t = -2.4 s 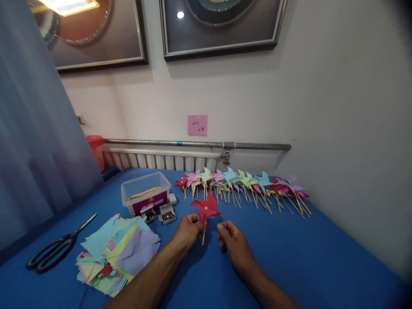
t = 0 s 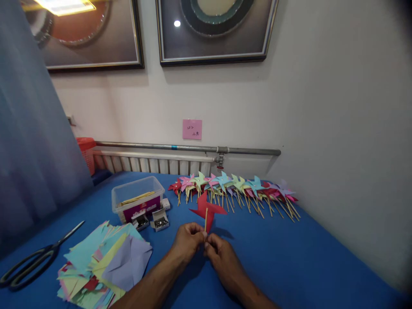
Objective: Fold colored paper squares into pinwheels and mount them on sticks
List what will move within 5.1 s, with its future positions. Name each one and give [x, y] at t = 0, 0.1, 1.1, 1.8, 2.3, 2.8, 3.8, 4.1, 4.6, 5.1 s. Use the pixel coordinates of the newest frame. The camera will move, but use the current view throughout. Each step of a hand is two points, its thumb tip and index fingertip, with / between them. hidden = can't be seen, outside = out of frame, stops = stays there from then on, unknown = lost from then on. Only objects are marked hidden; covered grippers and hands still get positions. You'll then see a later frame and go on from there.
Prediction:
red paper pinwheel on a stick: [207, 210] [207, 210] [204, 210] [223, 205] [278, 184] [273, 188] stops
left hand: [209, 233]/[204, 235] [208, 233]/[204, 235] [208, 234]/[202, 238] [209, 237]/[205, 240] [212, 242]/[207, 246] [211, 243]/[207, 247] [206, 247]/[208, 254] [206, 247]/[208, 255] [205, 246]/[208, 254] [203, 247]/[203, 252]
right hand: [205, 243]/[205, 251] [206, 243]/[205, 251] [206, 242]/[207, 249] [228, 231]/[226, 236] [282, 202]/[281, 206] [278, 204]/[278, 207] [206, 243]/[208, 255] [206, 243]/[207, 255] [210, 238]/[211, 250] [207, 237]/[210, 251]

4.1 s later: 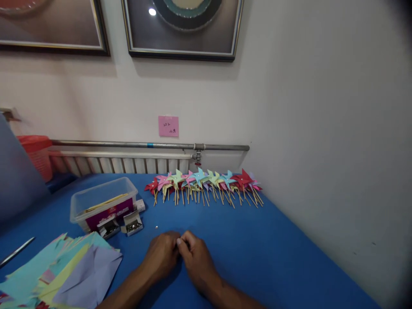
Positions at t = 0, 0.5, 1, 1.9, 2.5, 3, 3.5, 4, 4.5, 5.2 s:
lavender paper square: [91, 276] [91, 276] [91, 276] [98, 272] [183, 226] [184, 233] [186, 235] [187, 233] [184, 233] [184, 234]
left hand: [180, 243]/[182, 250] [179, 242]/[182, 249] [177, 243]/[178, 247] [76, 275]/[78, 275] [177, 217]/[171, 221] [179, 223]/[174, 226] [173, 229]/[179, 233] [176, 232]/[180, 234] [180, 230]/[177, 234] [183, 229]/[177, 233]
right hand: [179, 239]/[180, 250] [183, 234]/[184, 245] [179, 233]/[183, 246] [178, 234]/[184, 247] [191, 217]/[180, 217] [186, 223]/[181, 225] [186, 222]/[182, 228] [182, 229]/[182, 226] [182, 230]/[181, 227] [182, 230]/[180, 229]

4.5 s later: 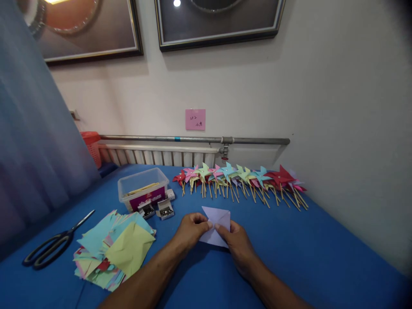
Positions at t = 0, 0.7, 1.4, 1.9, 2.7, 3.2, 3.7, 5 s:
right hand: [214, 222]/[212, 220] [214, 222]/[211, 221] [217, 219]/[219, 219] [223, 213]/[213, 221] [214, 219]/[214, 221] stops

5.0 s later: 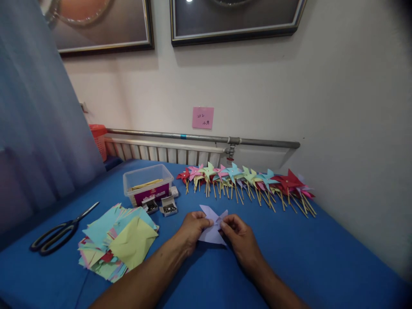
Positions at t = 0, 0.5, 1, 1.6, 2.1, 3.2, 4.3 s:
lavender paper square: [214, 226] [214, 226] [215, 228] [216, 228] [216, 227] [213, 224] [212, 215]
right hand: [220, 220]/[222, 226] [217, 222]/[221, 230] [219, 222]/[222, 226] [217, 222]/[221, 211] [221, 218]/[226, 206] [218, 222]/[222, 208] [217, 221]/[215, 226]

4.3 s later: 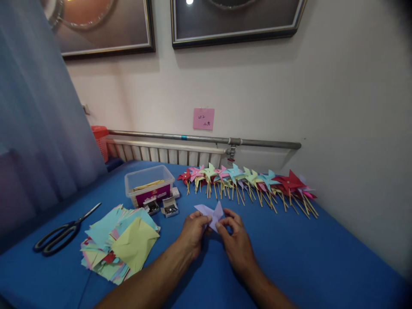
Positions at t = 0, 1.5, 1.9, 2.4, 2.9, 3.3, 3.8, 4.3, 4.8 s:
lavender paper square: [213, 216] [217, 224] [218, 223] [218, 224] [219, 224] [218, 223] [217, 224] [223, 220] [225, 220]
left hand: [214, 217]/[210, 216] [220, 222]/[217, 224] [220, 223]/[216, 225] [220, 223]/[214, 226] [218, 224]/[212, 226] [217, 223]/[211, 225] [216, 222]/[212, 225] [189, 198]/[189, 203] [176, 203]/[177, 206]
right hand: [218, 222]/[216, 227] [217, 220]/[215, 220] [217, 220]/[216, 222] [217, 220]/[217, 221] [217, 221]/[216, 222] [216, 221]/[215, 218] [217, 221]/[215, 219] [222, 218]/[220, 217] [225, 219]/[222, 219]

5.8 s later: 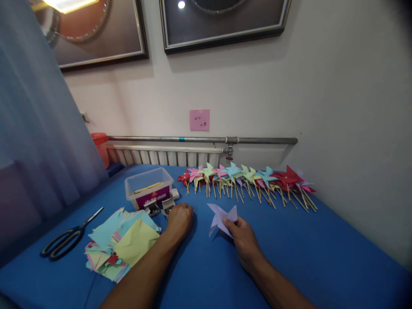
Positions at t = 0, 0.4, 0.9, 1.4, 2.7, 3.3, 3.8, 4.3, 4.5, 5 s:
left hand: [189, 211]/[189, 215] [190, 212]/[189, 216] [193, 217]/[192, 219] [199, 217]/[202, 219] [213, 222]/[214, 226] stops
right hand: [222, 216]/[220, 215] [221, 216]/[219, 215] [223, 216]/[220, 216] [222, 216]/[220, 215] [216, 219]/[215, 217] [216, 220]/[214, 218] [215, 221]/[215, 219] [214, 221]/[216, 223] stops

